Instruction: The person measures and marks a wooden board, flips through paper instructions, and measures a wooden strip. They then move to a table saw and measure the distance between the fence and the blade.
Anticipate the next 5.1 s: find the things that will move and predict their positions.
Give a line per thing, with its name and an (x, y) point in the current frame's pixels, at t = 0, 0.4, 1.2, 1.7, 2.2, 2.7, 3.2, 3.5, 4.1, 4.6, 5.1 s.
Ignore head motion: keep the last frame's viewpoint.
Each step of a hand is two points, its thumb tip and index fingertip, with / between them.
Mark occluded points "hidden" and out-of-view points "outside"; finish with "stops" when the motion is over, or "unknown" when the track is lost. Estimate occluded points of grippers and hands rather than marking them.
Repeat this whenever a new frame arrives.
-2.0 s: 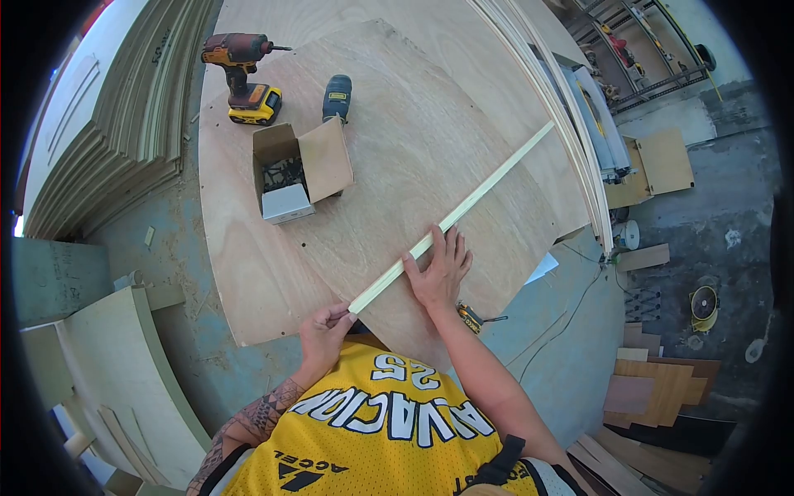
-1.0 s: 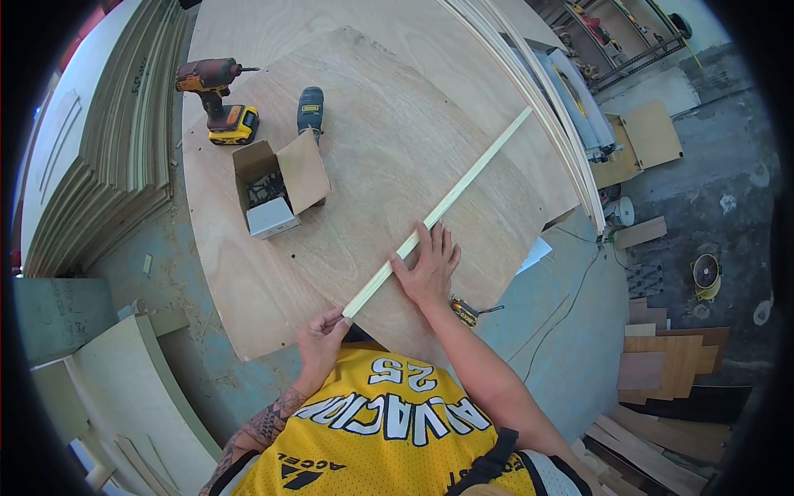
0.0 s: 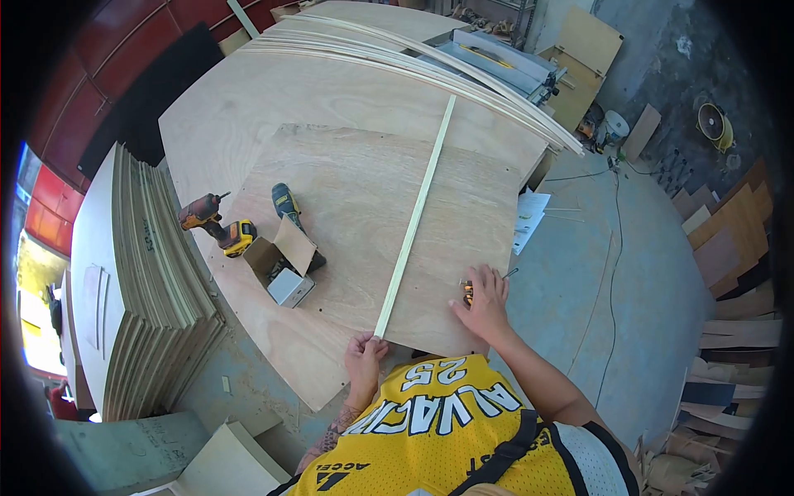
short pale wooden strip: (418, 211) (420, 200) (415, 211) (415, 211) (415, 210) (449, 135) stops
yellow and black tape measure: (469, 293) (450, 329) (518, 349) (515, 336) (499, 339) (484, 313) (547, 339) (615, 355) (624, 258) (620, 199) (610, 161)
left hand: (373, 337)/(373, 335) (394, 327)/(394, 322) (381, 324)/(373, 314) (392, 319)/(381, 304) (396, 319)/(384, 301) (436, 324)/(431, 304) (545, 338)/(544, 327) (617, 356)/(613, 345) (593, 295)/(583, 295) (621, 203)/(615, 202) (611, 165)/(604, 165)
right hand: (455, 300)/(469, 267) (446, 336)/(445, 305) (509, 348)/(509, 343) (506, 338)/(507, 328) (492, 341)/(494, 332) (471, 313)/(472, 303) (550, 323)/(539, 329) (617, 350)/(606, 355) (759, 291)/(753, 287) (737, 157)/(733, 150) (725, 146)/(722, 137)

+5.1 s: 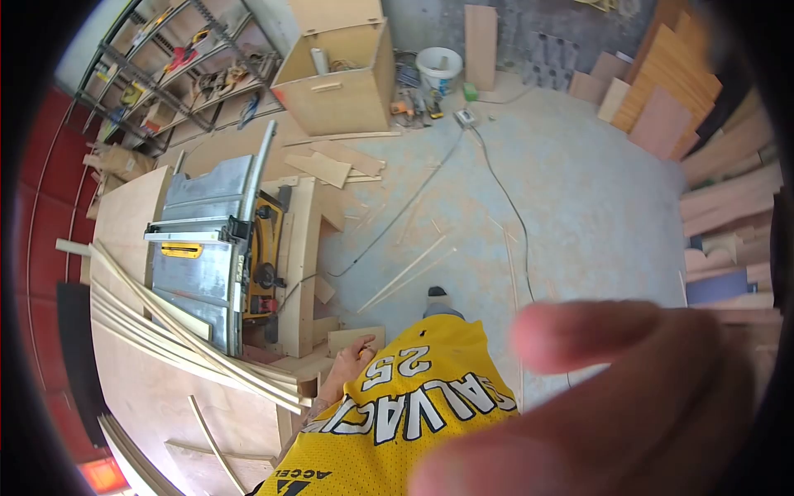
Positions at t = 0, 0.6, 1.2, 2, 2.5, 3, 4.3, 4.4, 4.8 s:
yellow and black tape measure: (363, 351) (229, 262) (181, 252) (175, 310) (184, 308) (188, 304) (186, 303) stops
left hand: (370, 350)/(369, 337) (231, 257)/(223, 242) (186, 249)/(171, 236) (173, 303)/(178, 307) (181, 303)/(185, 305) (184, 305)/(188, 305) (184, 300)/(187, 300) stops
right hand: (686, 425)/(696, 391) (166, 168)/(170, 143) (193, 247)/(191, 244) (281, 160)/(281, 170) (278, 160)/(265, 175) (244, 164)/(238, 180) (275, 204)/(277, 208) (271, 207)/(274, 208) (286, 204)/(279, 218)

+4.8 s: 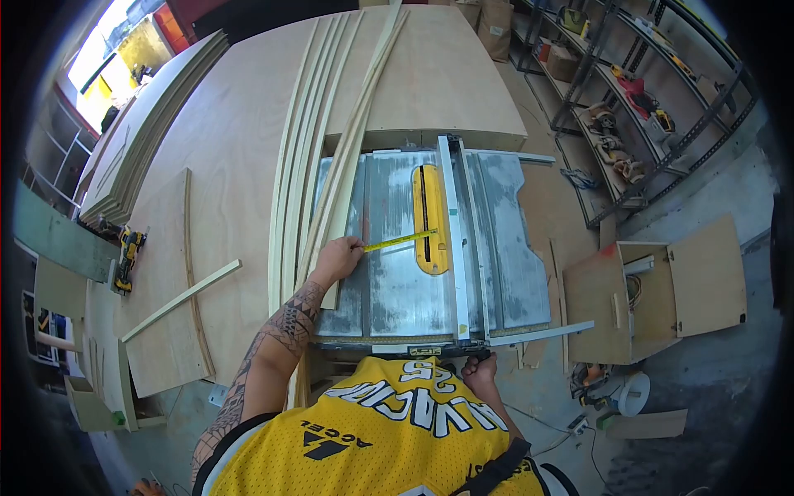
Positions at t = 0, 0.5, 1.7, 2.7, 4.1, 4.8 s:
yellow and black tape measure: (357, 250) (369, 231) (376, 231) (383, 232) hidden hidden
left hand: (361, 250)/(361, 249) (366, 236)/(364, 236) (367, 238)/(364, 237) (367, 239)/(364, 240) (425, 410)/(423, 409) (363, 395)/(359, 395)
right hand: (495, 351)/(478, 354) (495, 350)/(479, 348) (496, 350)/(478, 349) (494, 350)/(478, 350) (518, 314)/(510, 311) (519, 324)/(512, 327)

